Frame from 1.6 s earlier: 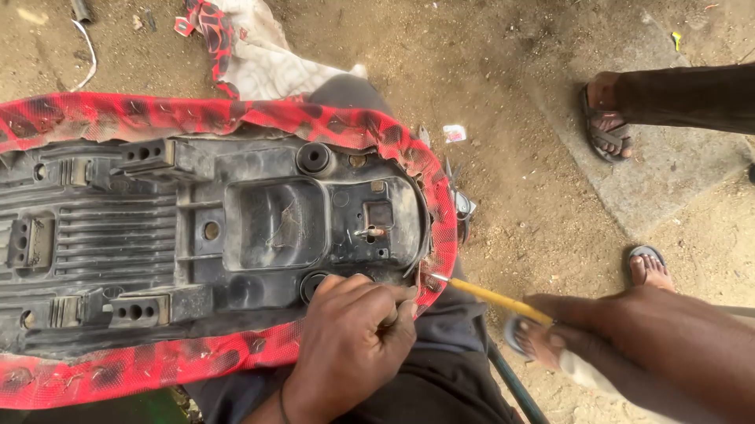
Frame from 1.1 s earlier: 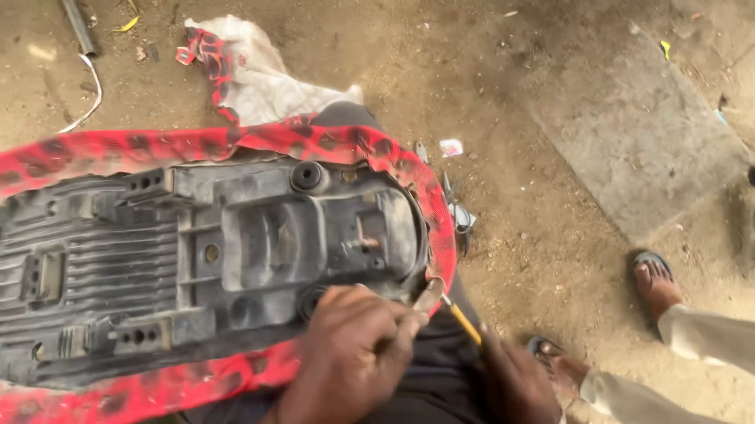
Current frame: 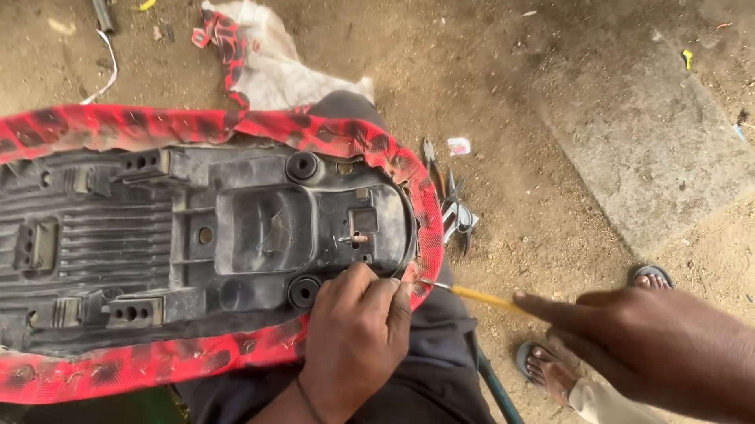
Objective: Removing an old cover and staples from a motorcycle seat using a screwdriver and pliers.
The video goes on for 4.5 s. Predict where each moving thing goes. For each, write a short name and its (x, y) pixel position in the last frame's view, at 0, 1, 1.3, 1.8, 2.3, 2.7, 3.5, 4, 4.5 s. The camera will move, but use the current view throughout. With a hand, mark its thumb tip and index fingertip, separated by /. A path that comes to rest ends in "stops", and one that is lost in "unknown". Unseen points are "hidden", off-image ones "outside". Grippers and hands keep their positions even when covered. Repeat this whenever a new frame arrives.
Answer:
motorcycle seat with red patterned cover: (201, 244) (190, 252) (172, 248) (179, 242) (171, 214) (185, 189) (221, 175) (229, 176) (217, 172)
yellow screwdriver with green handle: (505, 305) (492, 296) (500, 267) (436, 164) (464, 157) (505, 138) (477, 114) (480, 130) (480, 149)
left hand: (408, 288)/(398, 291) (398, 290)/(389, 282) (401, 295)/(393, 276) (414, 299)/(413, 294) (416, 291)/(402, 287) (420, 271)/(408, 270) (415, 263)/(399, 256) (416, 276)/(397, 265) (397, 292)/(385, 286)
right hand: (554, 342)/(516, 303) (503, 332)/(502, 302) (489, 303)/(496, 267) (422, 219)/(419, 204) (426, 200)/(422, 192) (450, 180)/(448, 174) (433, 168)/(434, 167) (430, 183)/(432, 182) (431, 200)/(432, 190)

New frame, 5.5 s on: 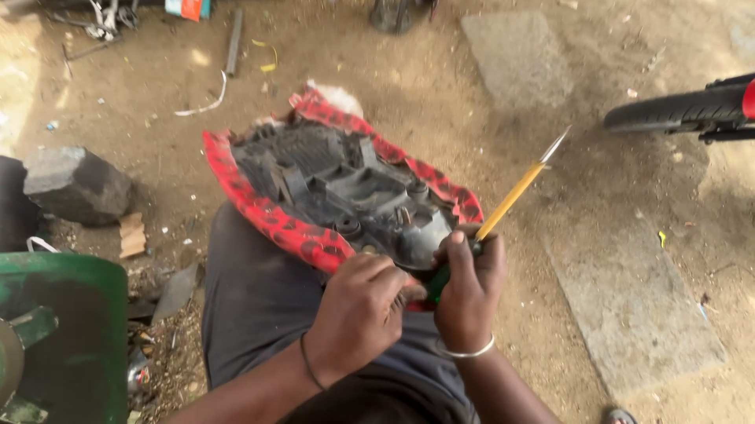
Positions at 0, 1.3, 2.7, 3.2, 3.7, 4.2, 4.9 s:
motorcycle seat with red patterned cover: (342, 194) (335, 180) (312, 183) (321, 179) (312, 176) (303, 176) (294, 176)
yellow screwdriver with green handle: (501, 210) (462, 370) (446, 308) (430, 339) (452, 323) (455, 315) (454, 329)
left hand: (403, 292)/(410, 290) (383, 304)/(384, 291) (328, 276)/(332, 273) (340, 268)/(341, 273) (331, 296)/(331, 266) (334, 288)/(321, 272) (333, 277)/(316, 260)
right hand: (457, 236)/(458, 232) outside/(488, 379) (535, 323)/(496, 297) (474, 400)/(454, 353) (467, 377)/(468, 341) (505, 371)/(482, 331) (473, 375)/(470, 336)

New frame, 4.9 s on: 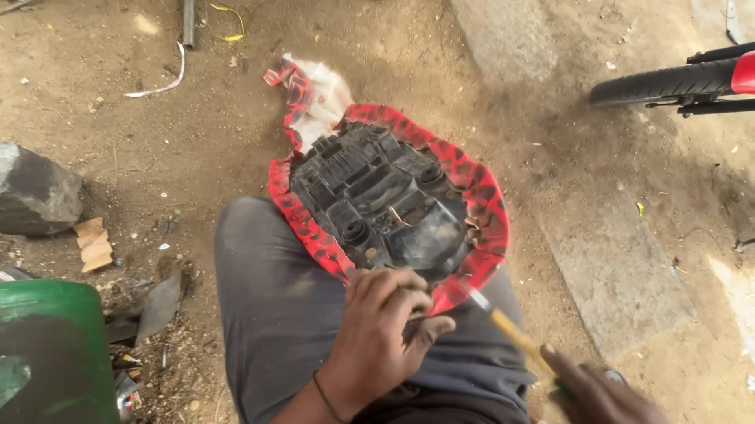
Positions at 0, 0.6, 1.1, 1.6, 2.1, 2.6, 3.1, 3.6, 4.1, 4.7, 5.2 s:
motorcycle seat with red patterned cover: (385, 200) (378, 187) (357, 183) (360, 179) (370, 193) (367, 190) (276, 204) (229, 219) (421, 211) (356, 218) (331, 209)
yellow screwdriver with green handle: (525, 343) (555, 307) (557, 279) (538, 310) (520, 337) (531, 310) (391, 345) (362, 351) (494, 365) (535, 306) (512, 280)
left hand: (451, 323)/(426, 302) (438, 310)/(419, 299) (436, 312)/(416, 296) (430, 311)/(414, 298) (431, 312)/(413, 302) (431, 310)/(413, 299) (254, 281)/(249, 271) (239, 299)/(243, 278) (486, 293)/(471, 266) (402, 301)/(396, 283) (391, 280)/(387, 254)
right hand: (551, 388)/(547, 351) (618, 337)/(583, 310) (600, 271)/(596, 254) (595, 336)/(567, 308) (566, 399)/(552, 354) (592, 352)/(565, 313) (443, 386)/(419, 352) (408, 378)/(388, 348) (516, 400)/(516, 365) (573, 355)/(553, 308) (583, 314)/(545, 275)

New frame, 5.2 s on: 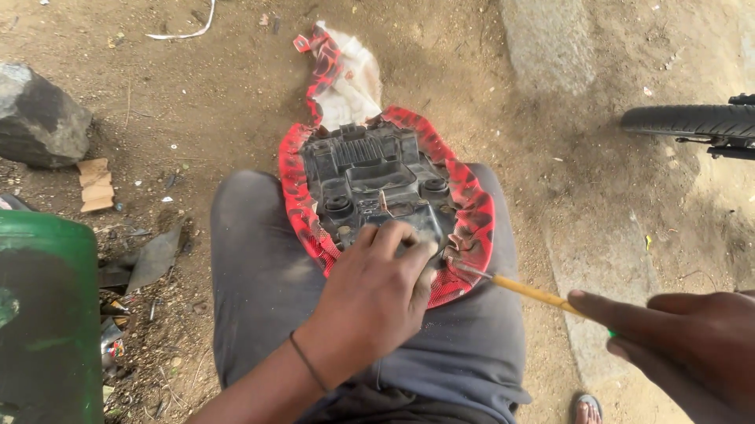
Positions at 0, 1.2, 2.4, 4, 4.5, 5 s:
yellow screwdriver with green handle: (545, 297) (508, 326) (545, 339) (602, 363) (548, 358) (508, 346)
left hand: (432, 276)/(430, 248) (462, 272)/(438, 251) (454, 252)/(443, 237) (567, 358)/(558, 292) (543, 352)/(561, 312) (522, 358)/(558, 341)
right hand: (619, 344)/(581, 297) (531, 365)/(531, 328) (604, 407)/(576, 351) (630, 386)/(633, 356) (564, 385)/(567, 369) (521, 387)/(525, 349)

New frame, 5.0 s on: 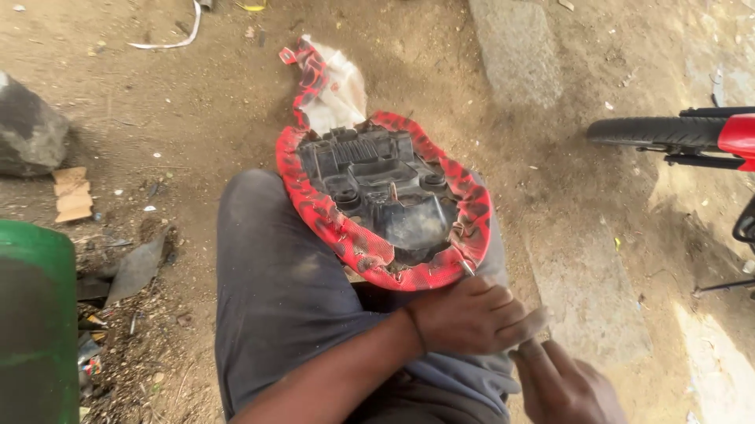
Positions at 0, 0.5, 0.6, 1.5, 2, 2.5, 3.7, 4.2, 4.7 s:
motorcycle seat with red patterned cover: (381, 188) (394, 188) (391, 189) (398, 195) (388, 192) (392, 194) (387, 196) (389, 188) (395, 182)
yellow screwdriver with green handle: (501, 324) (487, 308) (485, 312) (550, 290) (524, 280) (520, 300) (531, 308) (561, 261) (517, 285)
left hand: (515, 331)/(546, 312) (492, 289)/(489, 258) (475, 272)/(468, 253) (471, 284)/(462, 283) (451, 294)/(440, 298) (459, 236)/(448, 221) (466, 238)/(455, 232) (468, 246)/(461, 242) (473, 263)/(470, 255)
right hand: (513, 362)/(515, 327) (487, 333)/(495, 309) (490, 338)/(499, 311) (604, 333)/(566, 288) (577, 308)/(540, 276) (540, 343)/(540, 303) (543, 354)/(545, 309) (611, 281)/(580, 255) (527, 326)/(529, 292)

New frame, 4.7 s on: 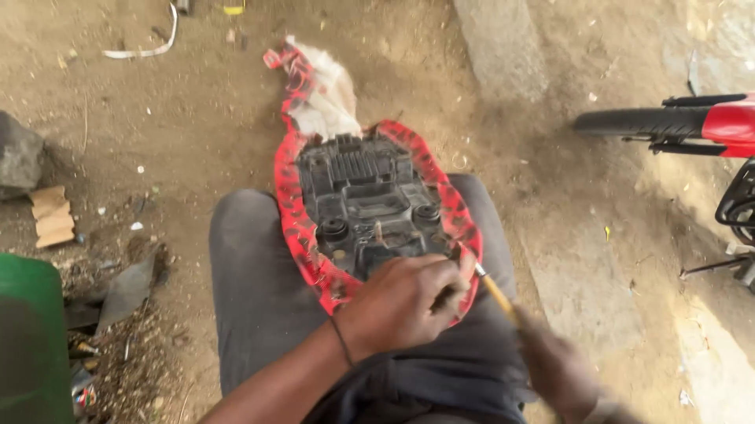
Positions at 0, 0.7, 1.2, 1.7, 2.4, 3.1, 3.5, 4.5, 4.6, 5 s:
motorcycle seat with red patterned cover: (373, 206) (379, 209) (384, 290) (365, 293) (333, 283) (344, 276) (342, 272) (341, 272) (342, 272) (360, 283)
yellow screwdriver with green handle: (505, 305) (514, 315) (562, 288) (547, 271) outside outside outside outside outside outside
left hand: (454, 299)/(451, 291) (472, 250)/(441, 261) outside outside outside outside outside outside outside outside
right hand: (518, 348)/(517, 312) (519, 345)/(523, 325) (545, 344)/(540, 304) (528, 302)/(515, 283) outside outside outside outside outside outside

